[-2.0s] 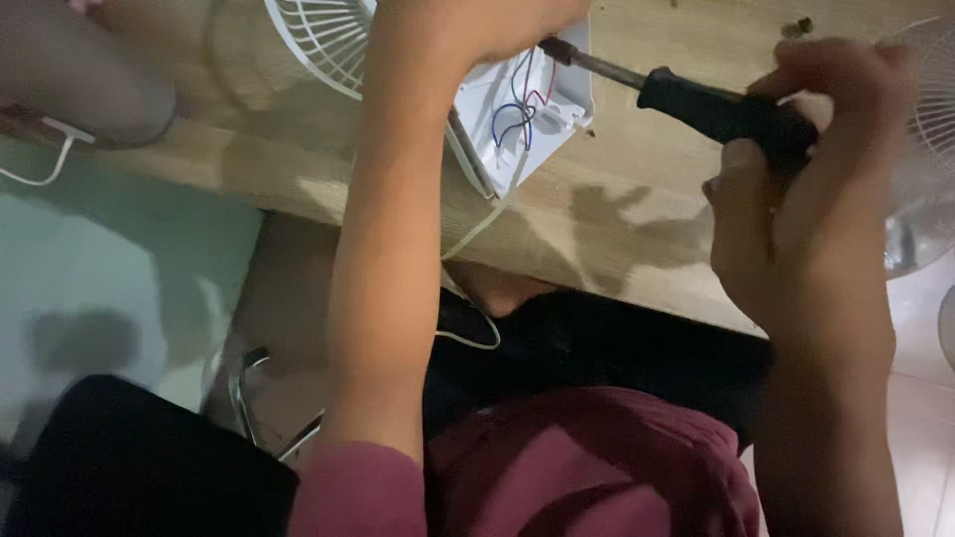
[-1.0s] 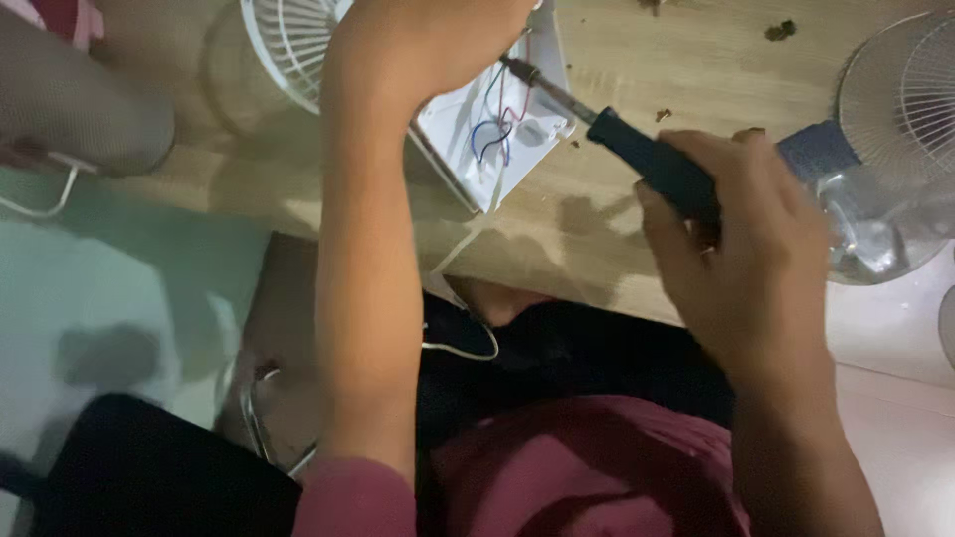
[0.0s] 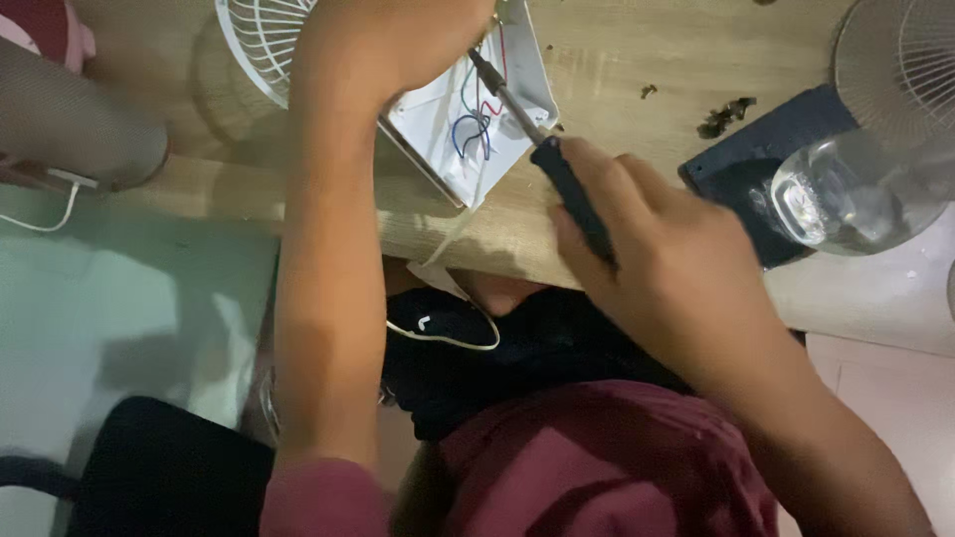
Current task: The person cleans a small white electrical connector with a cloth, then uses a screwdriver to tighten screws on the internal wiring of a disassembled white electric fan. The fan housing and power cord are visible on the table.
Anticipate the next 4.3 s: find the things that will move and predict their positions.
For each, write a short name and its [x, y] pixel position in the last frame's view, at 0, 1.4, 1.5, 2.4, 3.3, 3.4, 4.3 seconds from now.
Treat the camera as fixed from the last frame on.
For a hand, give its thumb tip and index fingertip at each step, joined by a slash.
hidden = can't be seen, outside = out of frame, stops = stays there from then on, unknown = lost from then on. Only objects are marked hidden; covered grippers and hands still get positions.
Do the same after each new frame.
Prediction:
screwdriver with dark green handle: [552, 161] [582, 146] [584, 139] [559, 144] [587, 149] [645, 157] [579, 128]
white fan body with open base, grille and cord: hidden [457, 136] [460, 136] [455, 130] [469, 129] [472, 135] [459, 161]
right hand: [560, 220]/[575, 145] [595, 182]/[617, 151] [622, 157]/[626, 175] [555, 173]/[599, 149] [609, 140]/[591, 174] [656, 148]/[615, 157] [568, 143]/[582, 132]

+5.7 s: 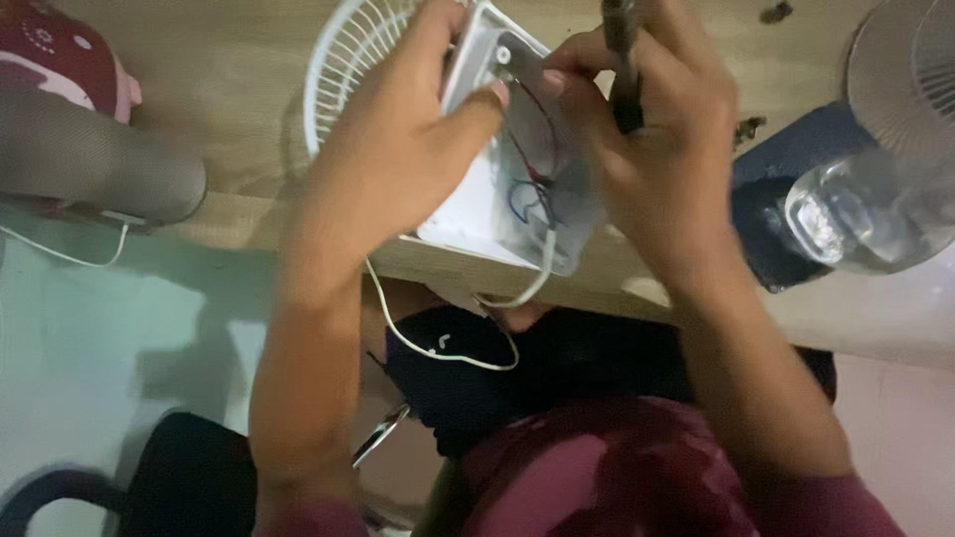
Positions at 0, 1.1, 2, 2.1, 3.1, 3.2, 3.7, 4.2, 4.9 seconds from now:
screwdriver with dark green handle: [627, 82] [551, 93] [517, 81] [521, 70] [534, 58] [540, 60] [546, 76] [548, 52] outside
white fan body with open base, grille and cord: [500, 164] [484, 186] [498, 186] [504, 185] [498, 181] [501, 184] [496, 180] [494, 178] [506, 168]
left hand: [496, 96]/[484, 39] [472, 109]/[473, 55] [506, 90]/[514, 44] [510, 88]/[515, 30] [498, 85]/[520, 73] [498, 82]/[518, 83] [494, 62]/[511, 80] [483, 53]/outside [482, 36]/outside
right hand: [566, 90]/[574, 81] [533, 101]/[481, 61] [534, 84]/[496, 55] [534, 77]/[511, 45] [535, 73]/[522, 32] [537, 69]/[520, 26] [549, 90]/[511, 38] [544, 72]/[515, 18] [517, 38]/[539, 22]

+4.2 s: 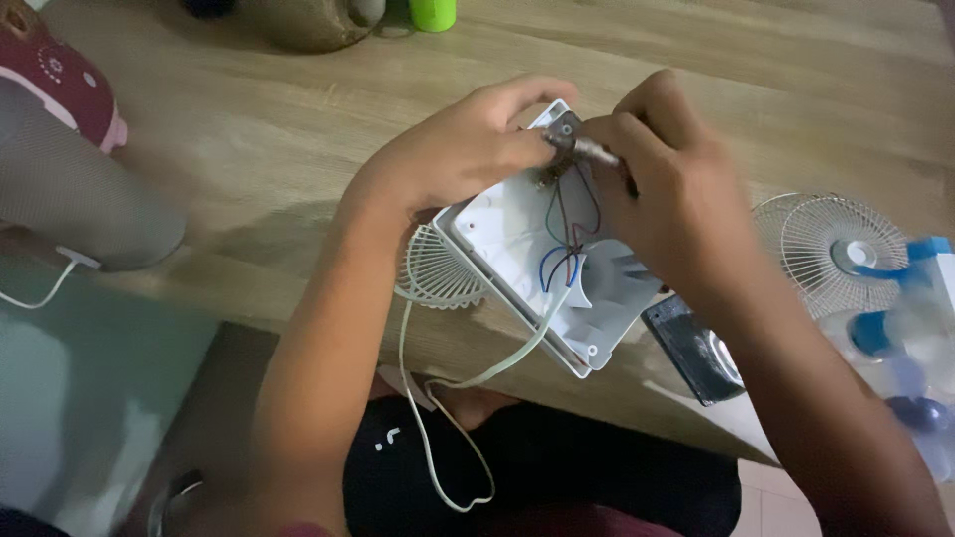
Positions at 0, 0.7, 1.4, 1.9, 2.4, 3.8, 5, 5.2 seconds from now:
screwdriver with dark green handle: [604, 155] [606, 116] [611, 120] [718, 156] [694, 216] [676, 222] [699, 168] [703, 155]
left hand: [557, 147]/[579, 108] [554, 135]/[559, 113] [558, 146]/[560, 117] [556, 147]/[562, 120] [558, 145]/[560, 120] [553, 141]/[556, 117] [558, 144]/[559, 130] [553, 145]/[554, 125]
right hand: [597, 168]/[587, 129] [577, 142]/[584, 135] [576, 141]/[577, 137] [717, 101]/[690, 76] [681, 239]/[694, 140] [683, 242]/[677, 198] [741, 173]/[754, 112] [767, 154]/[772, 108]

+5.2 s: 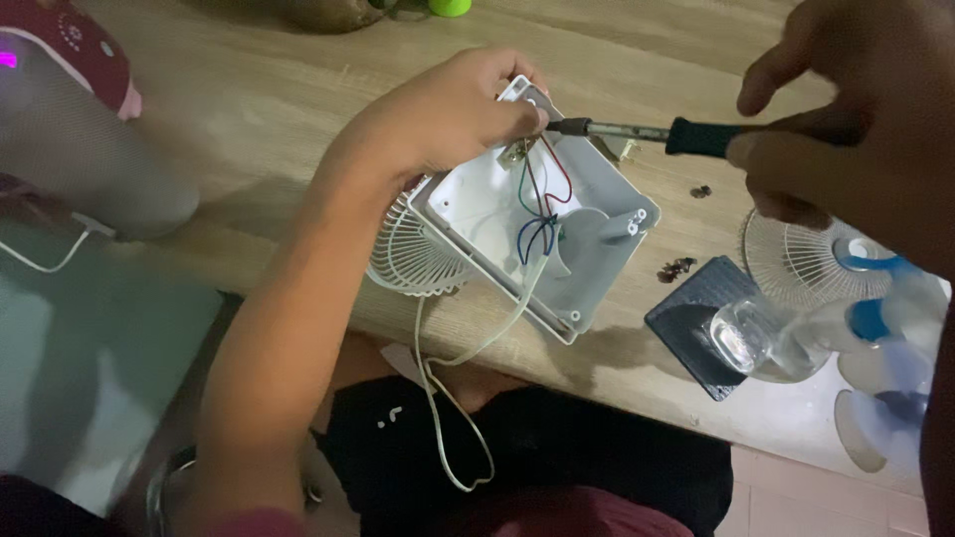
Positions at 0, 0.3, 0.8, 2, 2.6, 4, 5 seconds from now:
screwdriver with dark green handle: [694, 137] [698, 99] [686, 84] [767, 275] [709, 270] [673, 284] [629, 172]
white fan body with open base, grille and cord: [525, 210] [528, 207] [528, 210] [504, 218] [511, 223] [529, 233] [519, 245]
left hand: [539, 124]/[543, 103] [531, 122]/[536, 102] [527, 119]/[538, 98] [496, 145]/[498, 107] [520, 153]/[512, 113] [539, 154]/[562, 123] [498, 157]/[528, 127]
right hand: [759, 136]/[767, 88] [757, 78]/[779, 36] [717, 88]/[754, 57] [575, 242]/[581, 208] [565, 250]/[573, 208] [628, 260]/[641, 244] [572, 160]/[566, 144]

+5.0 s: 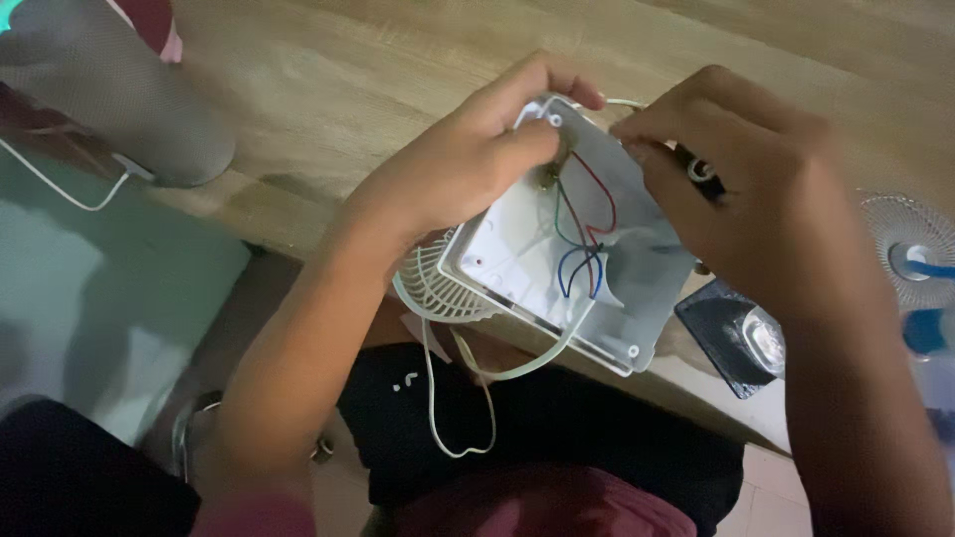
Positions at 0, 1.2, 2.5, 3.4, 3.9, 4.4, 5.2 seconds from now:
screwdriver with dark green handle: [701, 173] [679, 184] [701, 195] [687, 197] [815, 118] [681, 193] [675, 205]
white fan body with open base, grille and cord: [564, 239] [567, 263] [571, 256] [578, 254] [581, 260] [579, 262] [573, 259]
left hand: [552, 142]/[588, 111] [592, 153]/[641, 112] [602, 145]/[641, 126] [605, 144]/[637, 131] [611, 155]/[636, 141] [603, 158]/[640, 139] [593, 157]/[637, 133]
right hand: [637, 154]/[634, 135] [620, 189]/[622, 168] [636, 173]/[645, 145] [628, 193]/[630, 166] [639, 166]/[642, 157] [630, 183]/[622, 148] [633, 187]/[631, 165]

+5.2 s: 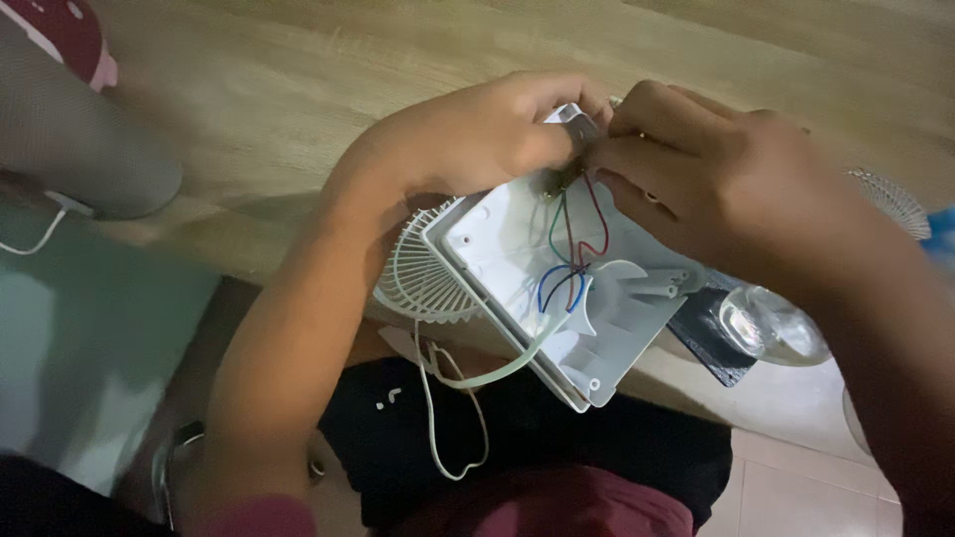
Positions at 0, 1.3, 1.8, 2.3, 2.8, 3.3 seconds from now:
screwdriver with dark green handle: [654, 198] [668, 140] [666, 111] [800, 127] [776, 56] [735, 75]
white fan body with open base, grille and cord: [555, 258] [553, 264] [554, 241] [541, 243] [546, 243] [551, 243]
left hand: [568, 154]/[610, 126] [588, 167]/[614, 135] [577, 142]/[592, 117] [567, 140]/[589, 119] [567, 143]/[593, 125] [579, 146]/[600, 123]
right hand: [610, 182]/[607, 160] [604, 171]/[626, 114] [590, 133]/[608, 104] [772, 35]/[781, 32] [818, 27]/[826, 22] [796, 44]/[806, 34]

